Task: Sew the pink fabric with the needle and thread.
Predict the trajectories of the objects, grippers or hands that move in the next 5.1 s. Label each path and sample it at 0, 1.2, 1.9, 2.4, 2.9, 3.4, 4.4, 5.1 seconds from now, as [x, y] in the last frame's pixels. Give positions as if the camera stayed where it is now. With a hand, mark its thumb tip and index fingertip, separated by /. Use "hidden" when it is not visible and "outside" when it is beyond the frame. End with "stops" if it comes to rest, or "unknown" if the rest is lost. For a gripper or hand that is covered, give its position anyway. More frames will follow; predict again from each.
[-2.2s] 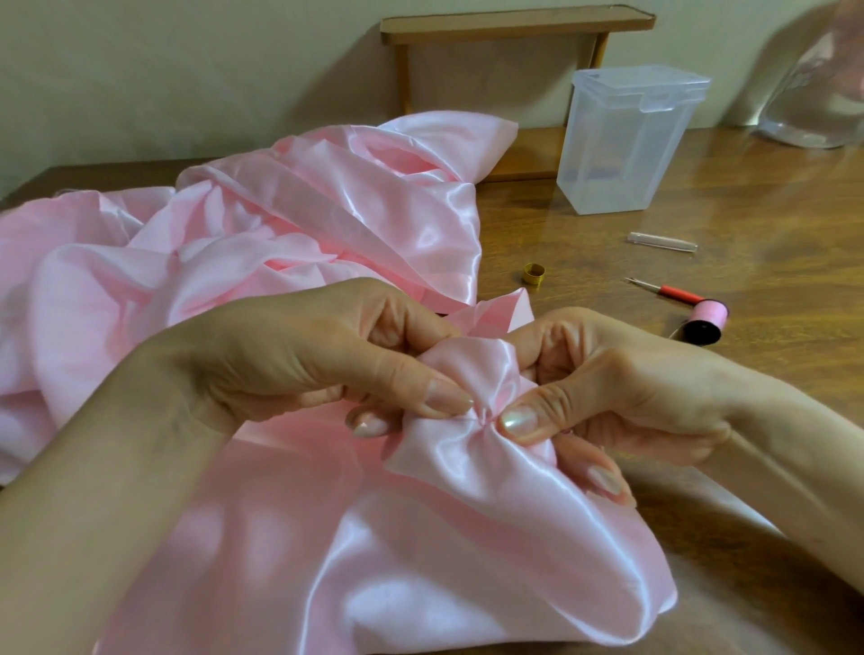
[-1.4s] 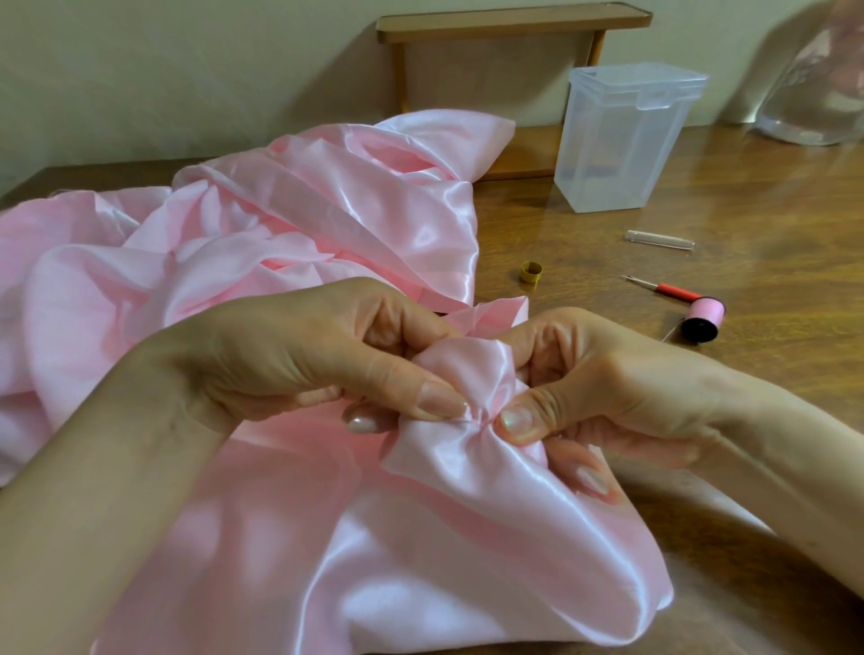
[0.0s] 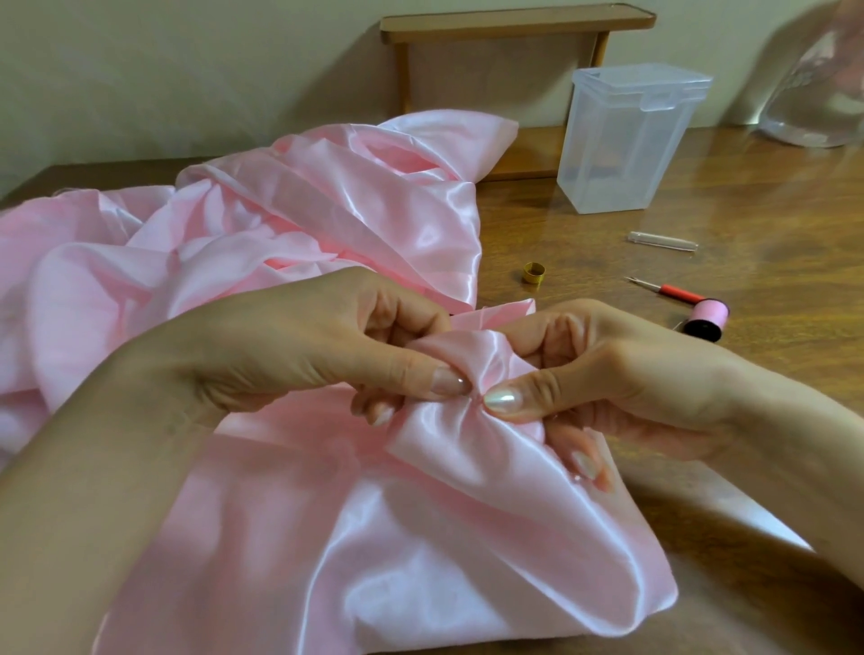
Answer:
left hand: [461, 408]/[453, 406] [450, 415]/[439, 423] [453, 406]/[433, 414] [458, 414]/[437, 415] [475, 416]/[470, 417] [456, 425]/[445, 407] [458, 417]/[454, 406] [453, 412]/[478, 415]
right hand: [486, 419]/[468, 419] [479, 437]/[490, 433] [473, 428]/[494, 426] [471, 422]/[485, 429] [466, 421]/[477, 418] [489, 415]/[485, 426] [494, 397]/[499, 385] [491, 403]/[488, 382]

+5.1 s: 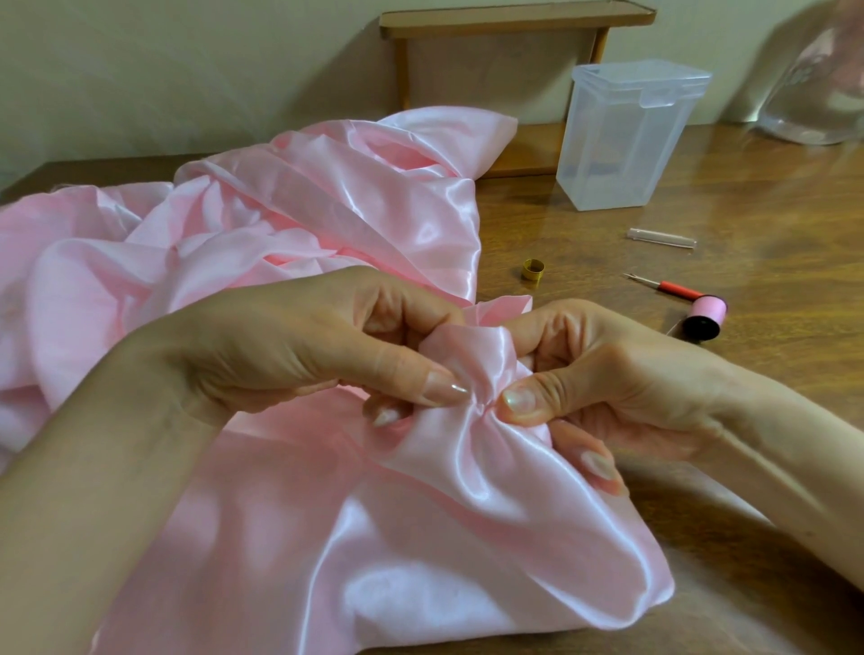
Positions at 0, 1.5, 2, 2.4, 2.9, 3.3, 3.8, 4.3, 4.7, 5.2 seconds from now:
pink satin fabric: [335, 412] [342, 415] [342, 416] [340, 416] [360, 419] [401, 414] [389, 408] [388, 408] [386, 407] [390, 395]
sewing needle with pink thread: [486, 404] hidden hidden hidden hidden hidden hidden [491, 295] [480, 282] [472, 260]
left hand: [453, 407]/[479, 409] [485, 356]/[475, 337] [470, 357]/[481, 331] [470, 347]/[485, 320] [471, 354]/[477, 346] [530, 349]/[490, 344] [535, 348]/[528, 335] [517, 336]/[514, 330] [513, 326]/[512, 320] [506, 302]/[496, 304]

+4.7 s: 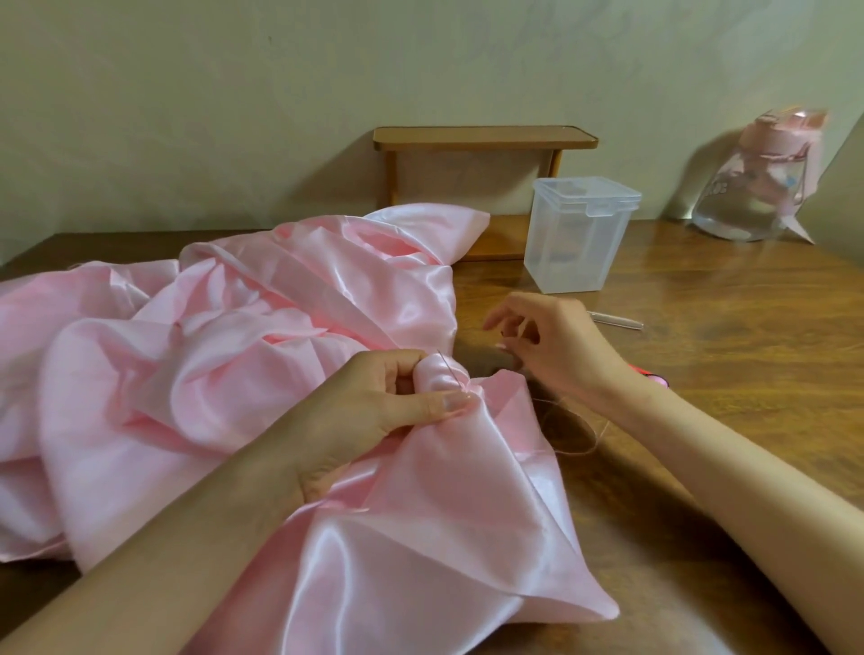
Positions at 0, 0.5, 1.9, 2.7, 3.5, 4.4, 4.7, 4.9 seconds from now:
pink satin fabric: [367, 479] [372, 469] [375, 462] [376, 465] [379, 482] [375, 499] [375, 512] [313, 422]
sewing needle with pink thread: [451, 369] [444, 352] [458, 349] [436, 340] hidden hidden hidden [465, 378]
gold ring thimble: hidden hidden [486, 352] hidden [487, 301] hidden hidden hidden
left hand: [479, 407]/[478, 402] [472, 387]/[463, 390] [472, 370]/[452, 354] [476, 367]/[454, 355] [495, 395]/[462, 378] [493, 398]/[459, 389] [479, 399]/[463, 388] [469, 422]/[445, 431]
right hand: [505, 340]/[487, 331] [492, 326]/[476, 308] [482, 376]/[464, 338] [465, 363]/[439, 325] [443, 378]/[442, 369] [472, 370]/[467, 367] [488, 369]/[471, 368] [494, 363]/[461, 361]

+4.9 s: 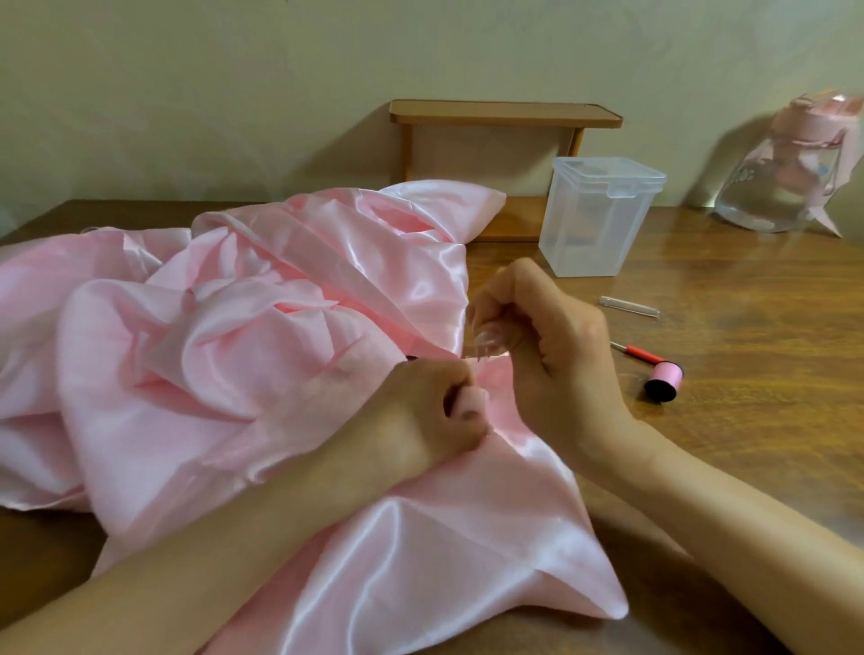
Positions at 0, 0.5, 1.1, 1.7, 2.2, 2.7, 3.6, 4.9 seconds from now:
pink satin fabric: [324, 392] [337, 452] [335, 433] [341, 434] [335, 431] [335, 429] [345, 435] [337, 428]
sewing needle with pink thread: [478, 354] [487, 332] [518, 290] [566, 237] [626, 226] [636, 221] [510, 330] [582, 245]
left hand: [479, 399]/[456, 407] [477, 392]/[475, 387] [469, 397]/[450, 385] [469, 354]/[470, 378] [441, 344]/[428, 356] [449, 330]/[407, 353] [460, 368]/[391, 390] [435, 351]/[438, 358]
right hand: [508, 341]/[476, 336] [487, 311]/[497, 312] [508, 294]/[525, 285] [555, 252]/[558, 242] [598, 243]/[603, 221] [618, 233]/[629, 224] [500, 342]/[514, 341] [596, 260]/[589, 259]

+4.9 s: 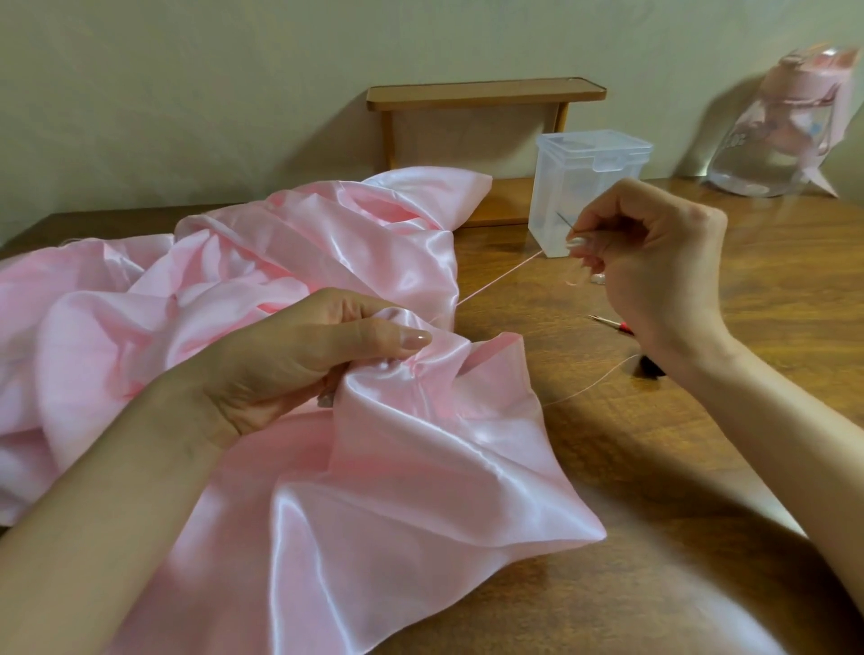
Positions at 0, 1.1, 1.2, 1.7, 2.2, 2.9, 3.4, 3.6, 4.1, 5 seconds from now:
pink satin fabric: [324, 425] [328, 445] [323, 448] [323, 435] [322, 430] [316, 428] [312, 414] [309, 415] [313, 414] [326, 415]
left hand: [420, 340]/[421, 347] [406, 427]/[400, 412] [395, 436]/[395, 409] [402, 400]/[397, 367] [416, 351]/[393, 352] [388, 345]/[369, 359] [334, 314]/[342, 320] [337, 287]/[340, 291] [352, 335]/[306, 337] [457, 372]/[455, 373]
right hand: [582, 236]/[574, 236] [501, 395]/[509, 393] [502, 396]/[510, 393] [487, 375]/[502, 360] [508, 362]/[508, 353] [529, 341]/[530, 335] [533, 377]/[546, 354] [554, 347]/[561, 329] [545, 358]/[565, 326] [546, 344]/[550, 342]

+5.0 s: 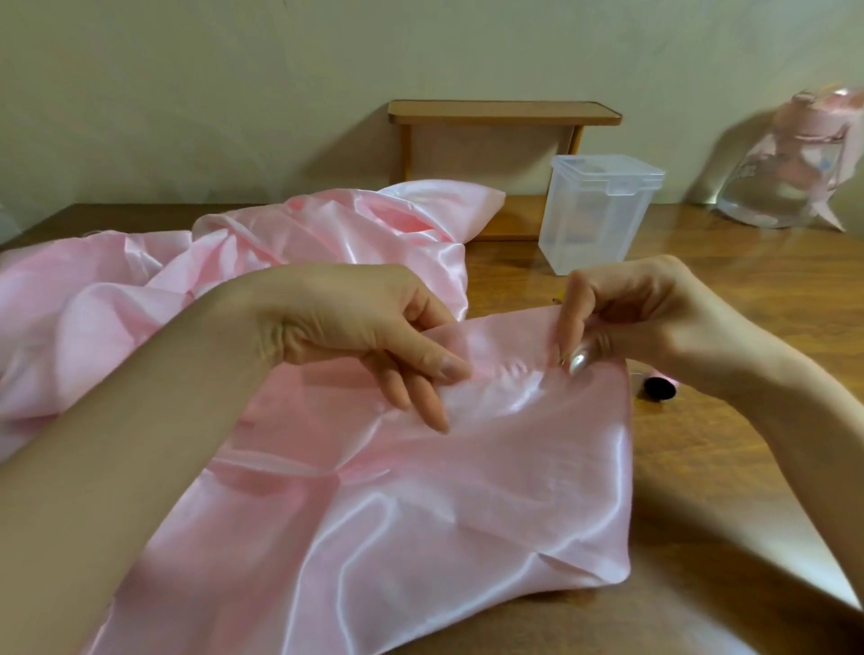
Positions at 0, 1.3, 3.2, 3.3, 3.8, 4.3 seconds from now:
pink satin fabric: [337, 419] [341, 420] hidden [331, 417] [343, 438] [338, 420]
sewing needle with pink thread: hidden hidden hidden [486, 387] [472, 394] [469, 369]
gold ring thimble: hidden [580, 235] hidden [517, 334] hidden hidden
right hand: [556, 361]/[560, 360] [560, 342]/[591, 319] unknown

